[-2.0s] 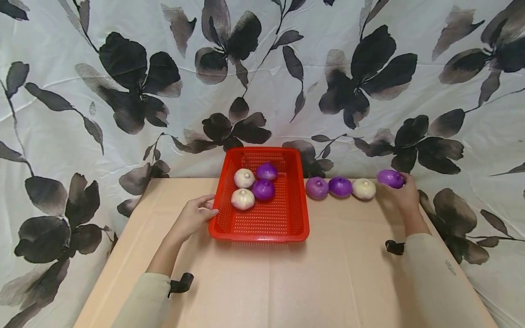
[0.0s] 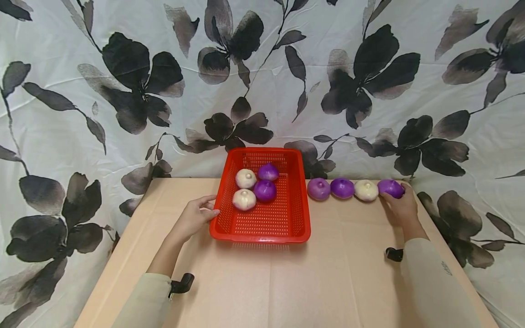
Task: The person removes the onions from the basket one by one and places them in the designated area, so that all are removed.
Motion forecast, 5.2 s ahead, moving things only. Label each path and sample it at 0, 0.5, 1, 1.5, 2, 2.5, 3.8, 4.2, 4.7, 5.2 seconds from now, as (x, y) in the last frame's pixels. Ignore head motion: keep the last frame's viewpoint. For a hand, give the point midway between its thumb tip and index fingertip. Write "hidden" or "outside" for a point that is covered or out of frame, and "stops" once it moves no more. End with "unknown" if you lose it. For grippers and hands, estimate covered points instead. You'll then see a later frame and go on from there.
right hand: (395, 187) (396, 187) (396, 188) (402, 178) (376, 158) (322, 159) (263, 184) stops

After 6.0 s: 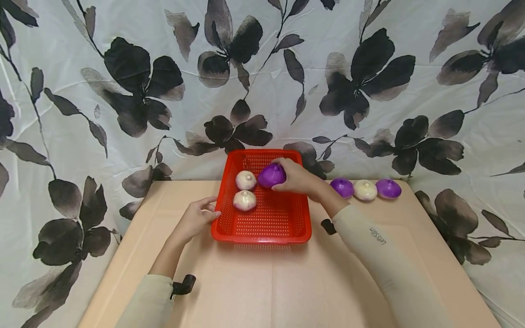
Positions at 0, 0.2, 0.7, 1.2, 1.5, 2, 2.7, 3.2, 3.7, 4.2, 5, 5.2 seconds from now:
purple onion: (274, 175) (282, 171) (305, 172) (328, 186) (329, 198) (325, 210) stops
right hand: (270, 177) (278, 171) (302, 172) (325, 187) (328, 199) (323, 210) (321, 210) (320, 210) (321, 209) (326, 194) (280, 157) (273, 158)

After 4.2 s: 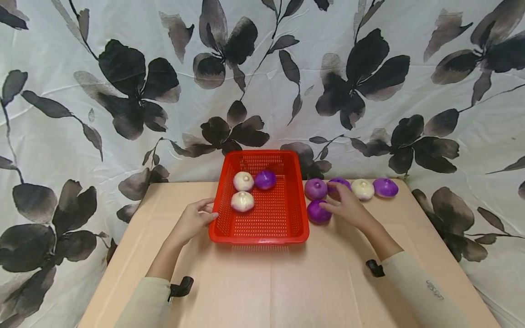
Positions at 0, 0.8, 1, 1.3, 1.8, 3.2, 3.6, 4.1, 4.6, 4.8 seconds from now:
purple onion: (265, 179) (265, 179) (265, 179) (265, 179) (264, 180) (266, 166) (271, 149) (301, 144) (329, 166) (339, 177)
right hand: (323, 194) (277, 158) (270, 159) (265, 160) (262, 174) (264, 165) (269, 149) (300, 142) (328, 164) (338, 174)

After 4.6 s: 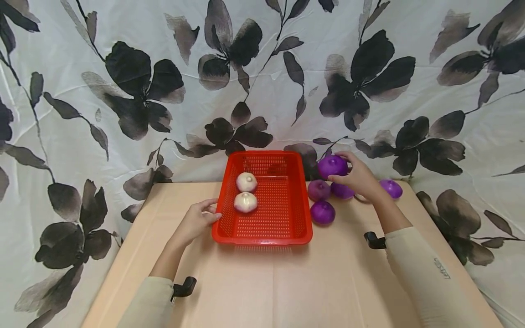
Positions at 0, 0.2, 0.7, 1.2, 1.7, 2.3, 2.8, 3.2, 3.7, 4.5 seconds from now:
purple onion: (332, 168) (342, 179) (352, 204) (350, 210) stops
right hand: (332, 165) (342, 176) (351, 201) (350, 208) (349, 209) (349, 208) (349, 208) (349, 208) (350, 207) (343, 179)

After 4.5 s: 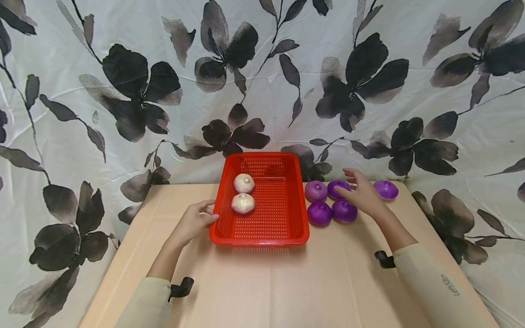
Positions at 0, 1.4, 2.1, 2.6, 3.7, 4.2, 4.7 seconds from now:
white onion: (243, 203) (243, 203) (243, 203) (241, 203) (241, 203) (252, 188) (278, 180)
right hand: (339, 179) (260, 166) (245, 195) (240, 203) (238, 203) (249, 190) (273, 179)

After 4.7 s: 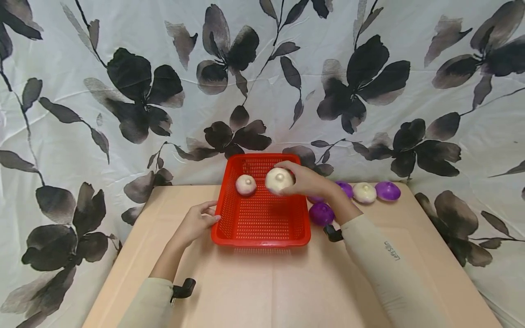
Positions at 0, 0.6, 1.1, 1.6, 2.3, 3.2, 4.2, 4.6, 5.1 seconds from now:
white onion: (279, 181) (329, 185) (361, 193) (375, 209) (375, 214) stops
right hand: (274, 181) (328, 183) (363, 192) (376, 207) (377, 212) (375, 210) (376, 209) (367, 186) (323, 162)

